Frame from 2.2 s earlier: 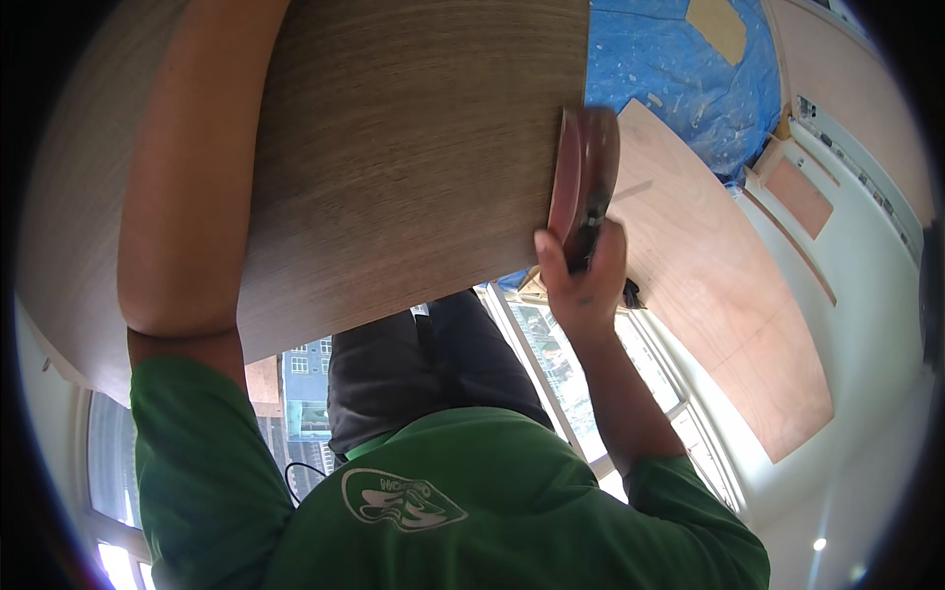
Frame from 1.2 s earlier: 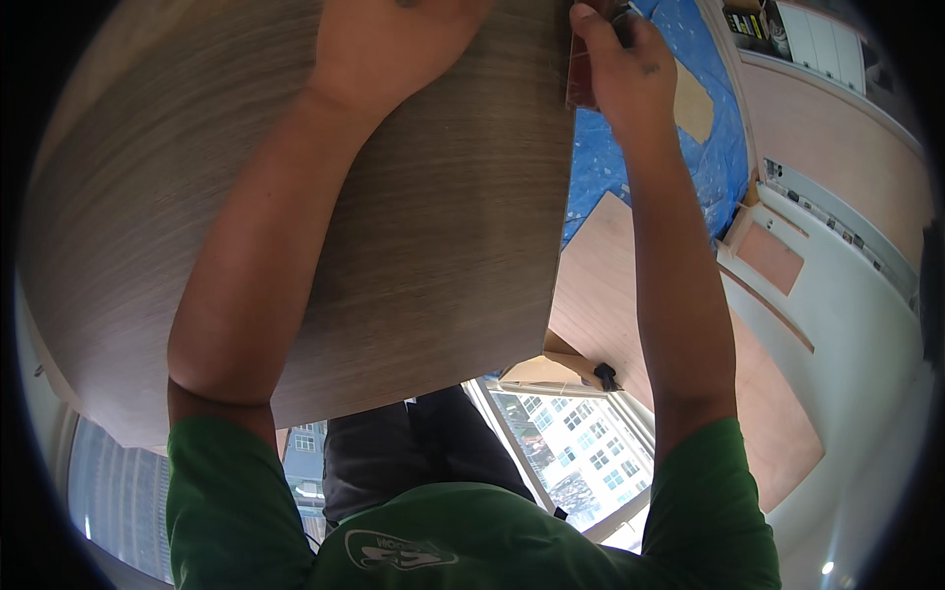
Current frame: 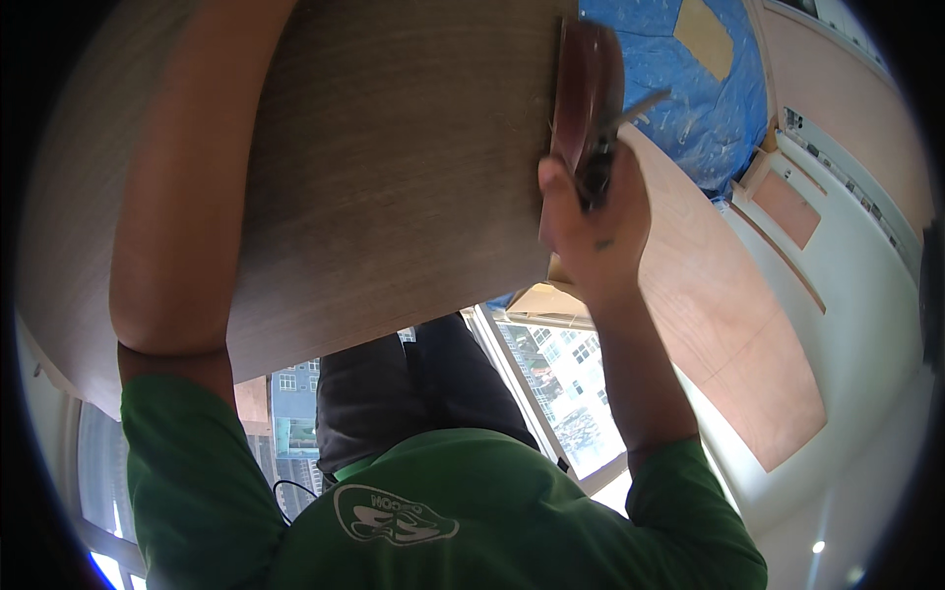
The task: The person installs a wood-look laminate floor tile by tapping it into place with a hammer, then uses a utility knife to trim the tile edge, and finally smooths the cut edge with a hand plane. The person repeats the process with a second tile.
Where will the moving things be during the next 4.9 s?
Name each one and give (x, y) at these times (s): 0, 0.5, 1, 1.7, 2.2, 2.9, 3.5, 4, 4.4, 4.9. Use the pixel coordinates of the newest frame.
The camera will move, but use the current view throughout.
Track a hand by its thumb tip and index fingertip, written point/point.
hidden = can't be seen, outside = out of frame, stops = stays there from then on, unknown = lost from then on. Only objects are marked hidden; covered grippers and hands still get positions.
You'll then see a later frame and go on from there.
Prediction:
reddish-brown wooden hand plane: (583, 121) (627, 299) (619, 209) outside outside (568, 270) (599, 117) outside hidden outside
right hand: (544, 173)/(587, 153) (594, 326)/(612, 294) (614, 213)/(609, 206) unknown

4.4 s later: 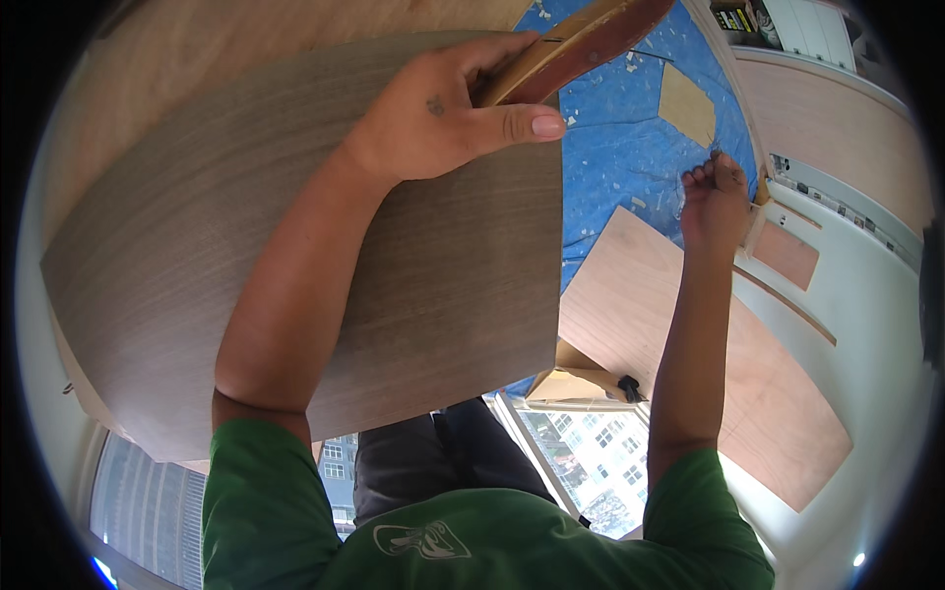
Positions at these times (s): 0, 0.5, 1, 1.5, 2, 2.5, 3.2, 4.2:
reddish-brown wooden hand plane: (579, 44) (559, 46) (660, 32) (563, 14) (551, 67) (560, 72) (598, 299) (557, 61)
left hand: (572, 131)/(548, 57) (543, 121)/(483, 10) (520, 62)/outside (493, 19)/outside (500, 13)/outside (518, 26)/outside stops
right hand: (703, 155)/(699, 151) (635, 136)/(619, 123) (631, 44)/(618, 42) (543, 38)/(573, 63) (543, 28)/(569, 49) (544, 82)/(574, 102) (574, 329)/(592, 322) (549, 18)/(564, 34)

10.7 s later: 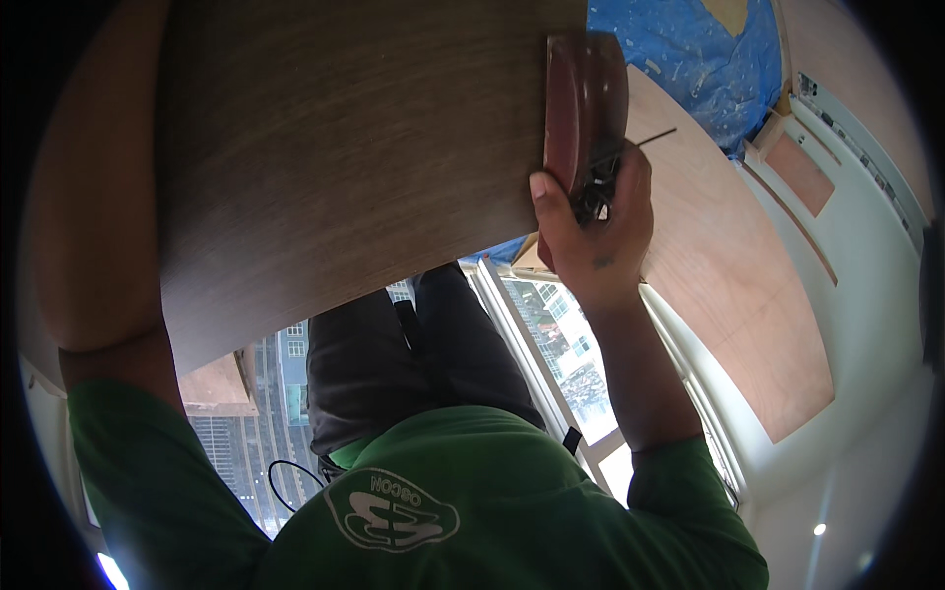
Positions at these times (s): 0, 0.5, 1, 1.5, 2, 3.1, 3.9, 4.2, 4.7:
reddish-brown wooden hand plane: (583, 133) (597, 259) (611, 235) (604, 275) (708, 215) (911, 189) hidden hidden hidden
right hand: (530, 181)/(595, 147) (565, 281)/(601, 249) (593, 259)/(605, 225) (600, 285)/(595, 266) (745, 224)/(688, 216) (792, 120)/(785, 121) unknown

